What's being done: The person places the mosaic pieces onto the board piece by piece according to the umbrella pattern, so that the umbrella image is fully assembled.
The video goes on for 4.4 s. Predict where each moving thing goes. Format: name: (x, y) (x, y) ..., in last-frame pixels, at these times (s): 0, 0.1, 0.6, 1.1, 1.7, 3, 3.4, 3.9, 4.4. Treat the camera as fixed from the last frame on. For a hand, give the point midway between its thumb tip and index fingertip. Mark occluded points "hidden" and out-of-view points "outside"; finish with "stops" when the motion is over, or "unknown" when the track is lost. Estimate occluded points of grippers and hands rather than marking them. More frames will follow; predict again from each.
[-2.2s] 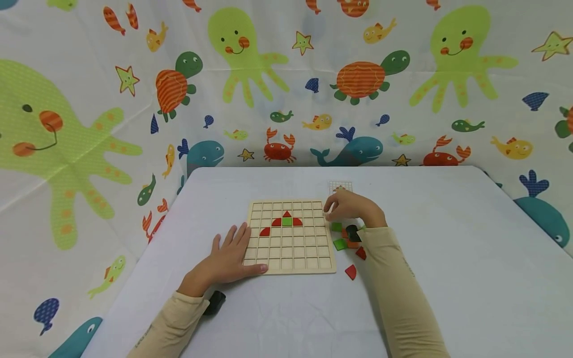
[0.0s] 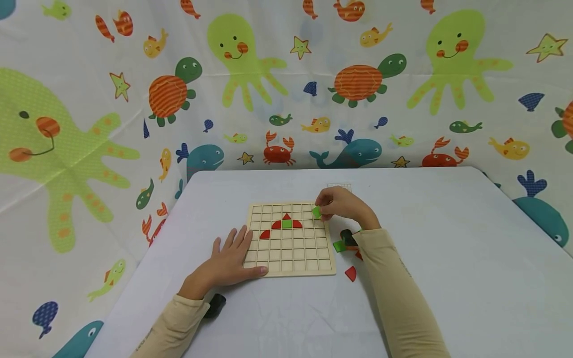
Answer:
green square mosaic tile: (317, 213) (313, 211) (294, 211) (285, 216) (277, 230) stops
right hand: (313, 210) (309, 208) (291, 208) (282, 215) (274, 230) (273, 230) (273, 231) (274, 227) (295, 216)

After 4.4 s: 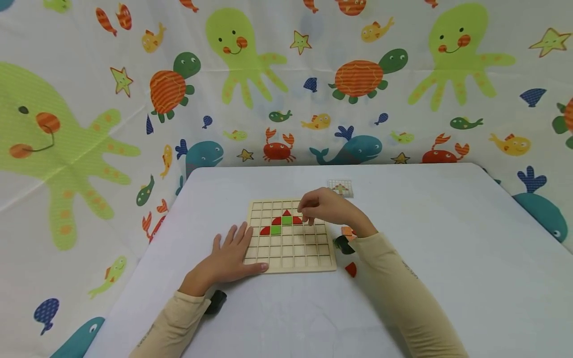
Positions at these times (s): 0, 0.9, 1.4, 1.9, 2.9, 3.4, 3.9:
orange square mosaic tile: (346, 231) (346, 231) (346, 231) (346, 232) (339, 217) (320, 211) (306, 213)
right hand: (295, 214) (336, 217) (341, 233) (340, 232) (329, 215) (315, 210) (302, 212)

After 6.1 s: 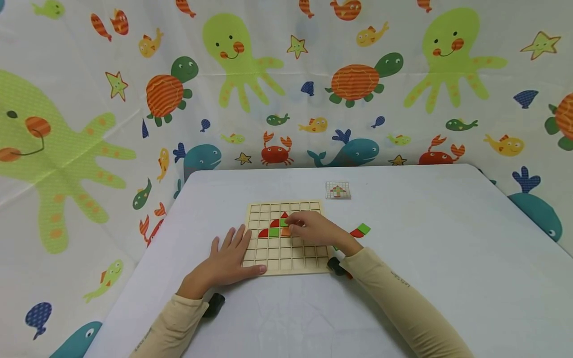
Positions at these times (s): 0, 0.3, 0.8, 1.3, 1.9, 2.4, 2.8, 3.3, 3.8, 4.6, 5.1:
green square mosaic tile: (364, 229) (364, 229) (364, 229) (364, 229) (364, 229) (364, 229) (364, 230) (364, 229) (363, 224) (359, 226) (349, 211)
right hand: (282, 227) (282, 226) (284, 222) (308, 215) (348, 210) (362, 226) (357, 225) (355, 225) (353, 221) (352, 223) (343, 209)

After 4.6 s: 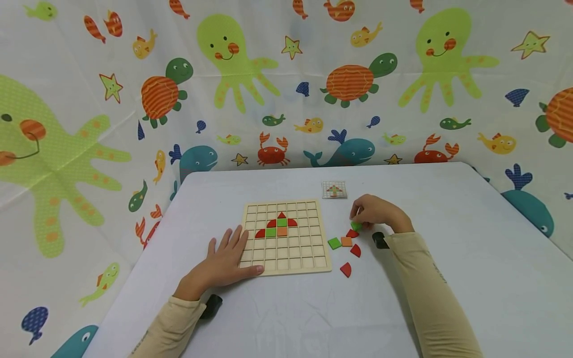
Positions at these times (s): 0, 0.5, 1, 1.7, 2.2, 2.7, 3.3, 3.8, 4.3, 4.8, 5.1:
green square mosaic tile: (355, 225) (345, 211) (326, 205) (299, 220) (294, 228) stops
right hand: (349, 222) (339, 209) (320, 204) (295, 218) (290, 226) (289, 229) (289, 229) (289, 229) (290, 226) (304, 215) (315, 213)

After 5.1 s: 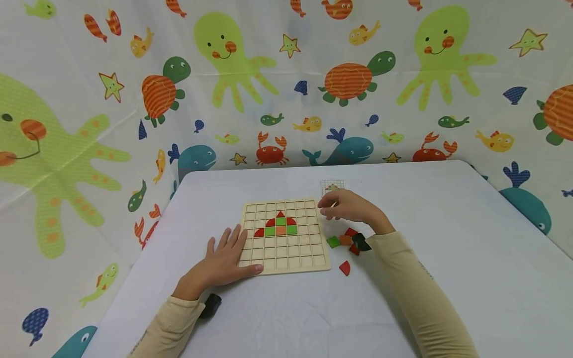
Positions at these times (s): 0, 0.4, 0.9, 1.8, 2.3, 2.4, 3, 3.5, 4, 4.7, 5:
red quarter-circle mosaic tile: (345, 267) (345, 267) (345, 267) (341, 266) (316, 210) (312, 204) (299, 201) (301, 214) (302, 223) (302, 228) (300, 230)
right hand: (314, 211) (324, 212) (339, 255) (333, 266) (309, 212) (305, 204) (293, 201) (296, 212) (296, 221) (295, 224) (292, 227)

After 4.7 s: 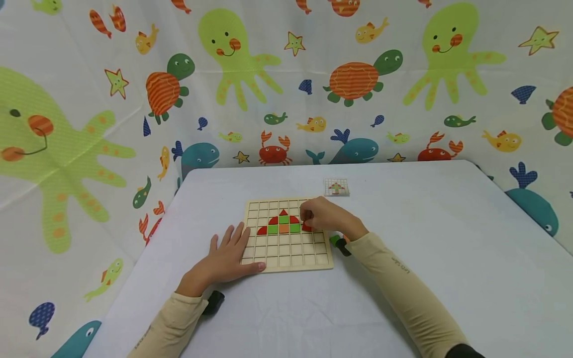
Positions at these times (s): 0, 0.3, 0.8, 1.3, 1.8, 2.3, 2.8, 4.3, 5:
green square mosaic tile: (335, 240) (335, 240) (335, 240) (335, 240) (335, 240) (335, 240) (335, 240) (330, 230) (315, 223)
right hand: (299, 224) (296, 227) (296, 228) (296, 228) (299, 226) (304, 228) (327, 241) (322, 227) (308, 220)

